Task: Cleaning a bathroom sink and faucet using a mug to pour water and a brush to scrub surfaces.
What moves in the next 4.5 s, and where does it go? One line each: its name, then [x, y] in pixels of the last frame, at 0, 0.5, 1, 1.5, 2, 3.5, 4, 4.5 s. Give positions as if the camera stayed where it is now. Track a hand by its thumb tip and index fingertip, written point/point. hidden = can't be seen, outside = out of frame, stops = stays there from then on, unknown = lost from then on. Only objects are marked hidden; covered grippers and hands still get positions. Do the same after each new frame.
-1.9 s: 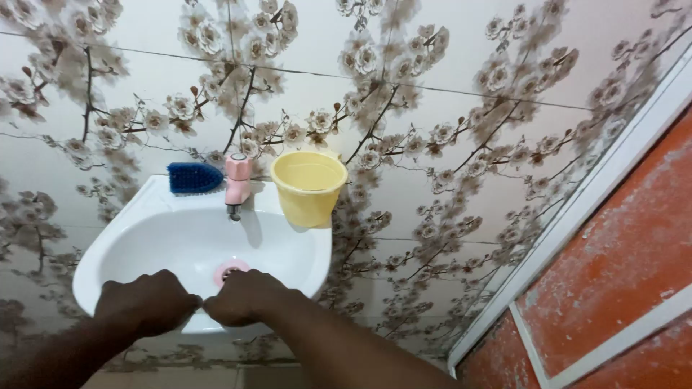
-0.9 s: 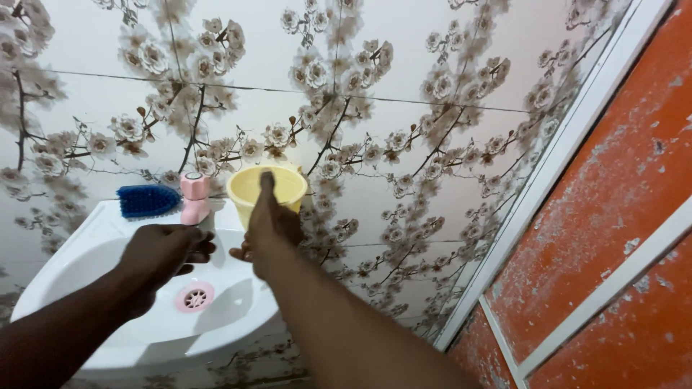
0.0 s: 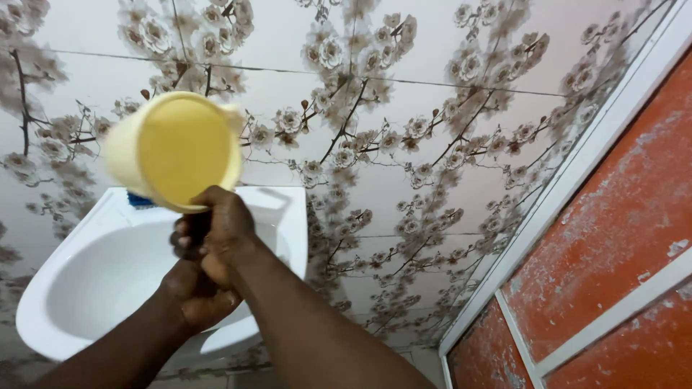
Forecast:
yellow plastic mug: [173, 151] [142, 162] [139, 144] [165, 157] [149, 177] outside outside outside
left hand: [218, 259]/[228, 261] [208, 261]/[216, 267] [212, 255]/[220, 266] [214, 256]/[214, 268] [185, 270]/[193, 265] outside outside outside
right hand: [194, 198]/[182, 202] [184, 204]/[189, 223] [188, 206]/[205, 213] [170, 201]/[146, 211] [192, 212]/[186, 220] [6, 275]/outside outside outside

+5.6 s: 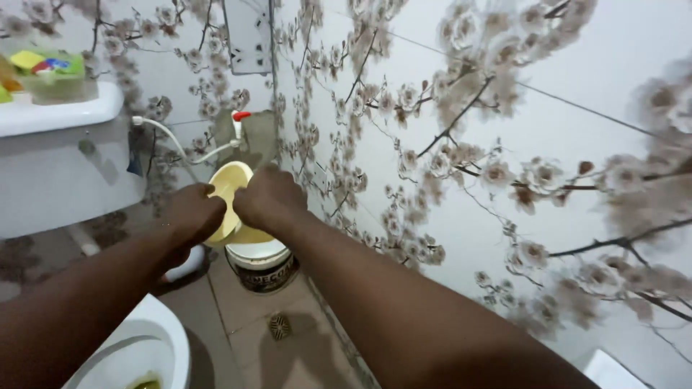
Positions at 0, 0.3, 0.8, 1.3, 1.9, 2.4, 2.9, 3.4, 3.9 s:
yellow plastic mug: [230, 205] [225, 197] [214, 190] [210, 175] [246, 160] [256, 149] [254, 138] [256, 149] [263, 157]
left hand: [216, 203]/[211, 188] [215, 198]/[210, 183] [199, 185]/[194, 175] [186, 181]/[183, 183] [229, 167]/[224, 170] [236, 158]/[231, 160] [234, 158]/[234, 166] [238, 178]/[238, 183] [231, 202]/[228, 205]
right hand: [240, 196]/[265, 183] [227, 190]/[252, 184] [218, 179]/[242, 173] [222, 169]/[224, 173] [252, 155]/[254, 160] [262, 145]/[264, 150] [263, 138]/[267, 144] [266, 150]/[269, 155] [271, 159]/[273, 165]

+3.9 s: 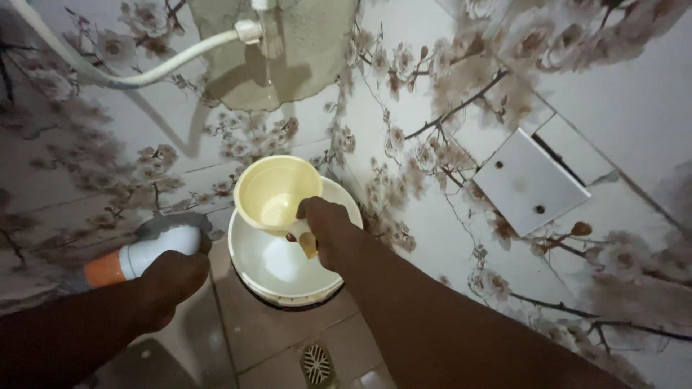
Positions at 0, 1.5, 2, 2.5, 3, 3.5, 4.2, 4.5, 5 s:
yellow plastic mug: [278, 196] [293, 270] [290, 269] [307, 259] [306, 263] [294, 288] [293, 238] [288, 218] [275, 205]
white bucket with black label: [290, 251] [282, 261] [279, 255] [274, 250] [288, 256] [294, 262] [288, 259] [279, 255] [289, 326]
left hand: [191, 265]/[186, 263] [266, 317]/[261, 309] [256, 328]/[262, 320] [255, 334]/[261, 321] [278, 355]/[280, 336] [271, 362]/[271, 341] [282, 317]/[278, 313] [269, 303]/[264, 302] [255, 235]/[255, 237]
right hand: [299, 212]/[300, 214] [307, 271]/[319, 270] [295, 273]/[306, 263] [299, 278]/[301, 267] [304, 280]/[304, 277] [292, 283]/[303, 276] [313, 245]/[314, 244] [307, 222]/[307, 223] [300, 208]/[293, 205]

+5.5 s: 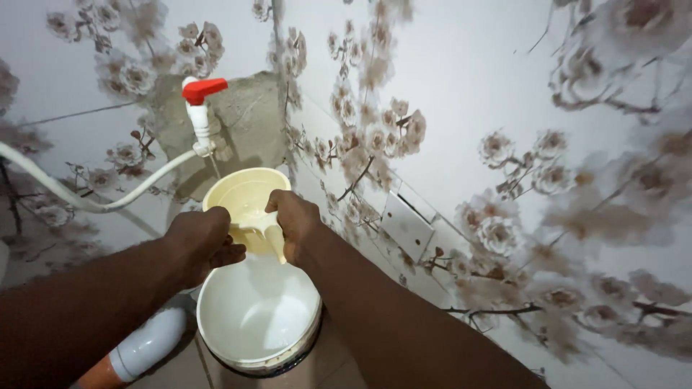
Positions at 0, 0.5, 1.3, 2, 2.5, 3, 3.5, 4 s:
yellow plastic mug: [248, 210] [236, 209] [246, 256] [386, 327] [476, 322] [639, 377] outside hidden
left hand: [226, 223]/[232, 231] [217, 228]/[221, 236] [215, 265]/[210, 270] [378, 301]/[340, 284] [479, 277]/[428, 267] [653, 321]/[562, 281] unknown
right hand: [267, 206]/[265, 207] [256, 205]/[257, 205] [270, 258]/[267, 255] [440, 347]/[414, 318] [549, 330]/[513, 323] outside/[685, 384] unknown

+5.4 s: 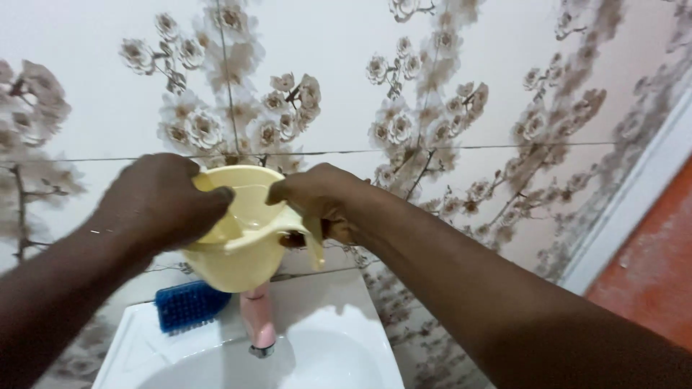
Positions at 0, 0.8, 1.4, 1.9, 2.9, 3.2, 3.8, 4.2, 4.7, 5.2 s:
yellow plastic mug: [238, 227] [278, 281] [281, 293] [260, 297] [312, 313] [343, 320] [322, 386] outside outside outside
left hand: [224, 199]/[197, 204] [245, 262]/[230, 262] [247, 266]/[238, 276] [229, 259]/[225, 274] [272, 261]/[255, 277] [260, 267]/[246, 301] [244, 366]/[248, 374] [203, 368]/[225, 375] [226, 363]/[233, 377] [226, 374]/[241, 375]
right hand: [271, 196]/[276, 207] [304, 250]/[319, 257] [312, 260]/[315, 271] [300, 265]/[313, 270] [342, 270]/[347, 275] [369, 276]/[382, 275] [341, 343]/[340, 336] [309, 370]/[300, 368] [305, 354]/[308, 342] outside

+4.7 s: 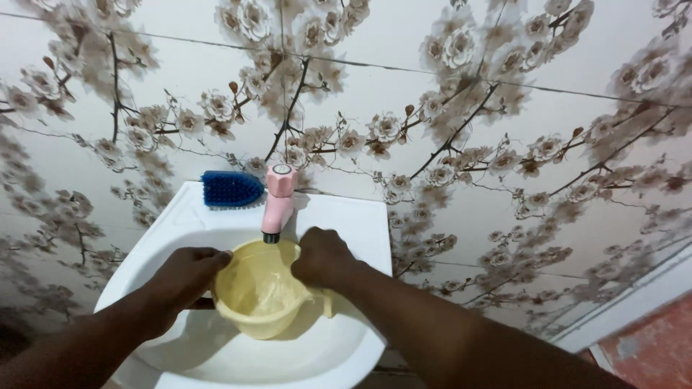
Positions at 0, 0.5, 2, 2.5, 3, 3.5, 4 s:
blue scrub brush: [232, 189] [232, 189] [222, 198] [214, 186] [223, 187] [238, 187] [238, 187]
left hand: [229, 254]/[235, 268] [228, 262]/[242, 268] [205, 195]/[191, 196] [217, 214]/[198, 194] [208, 246]/[201, 216] [186, 249]/[199, 227] [171, 268]/[194, 224]
right hand: [301, 269]/[308, 261] [251, 287]/[261, 294] [214, 183]/[224, 162] [222, 190]/[230, 184] [237, 200]/[236, 188] [267, 234]/[251, 208] [259, 246]/[246, 233]

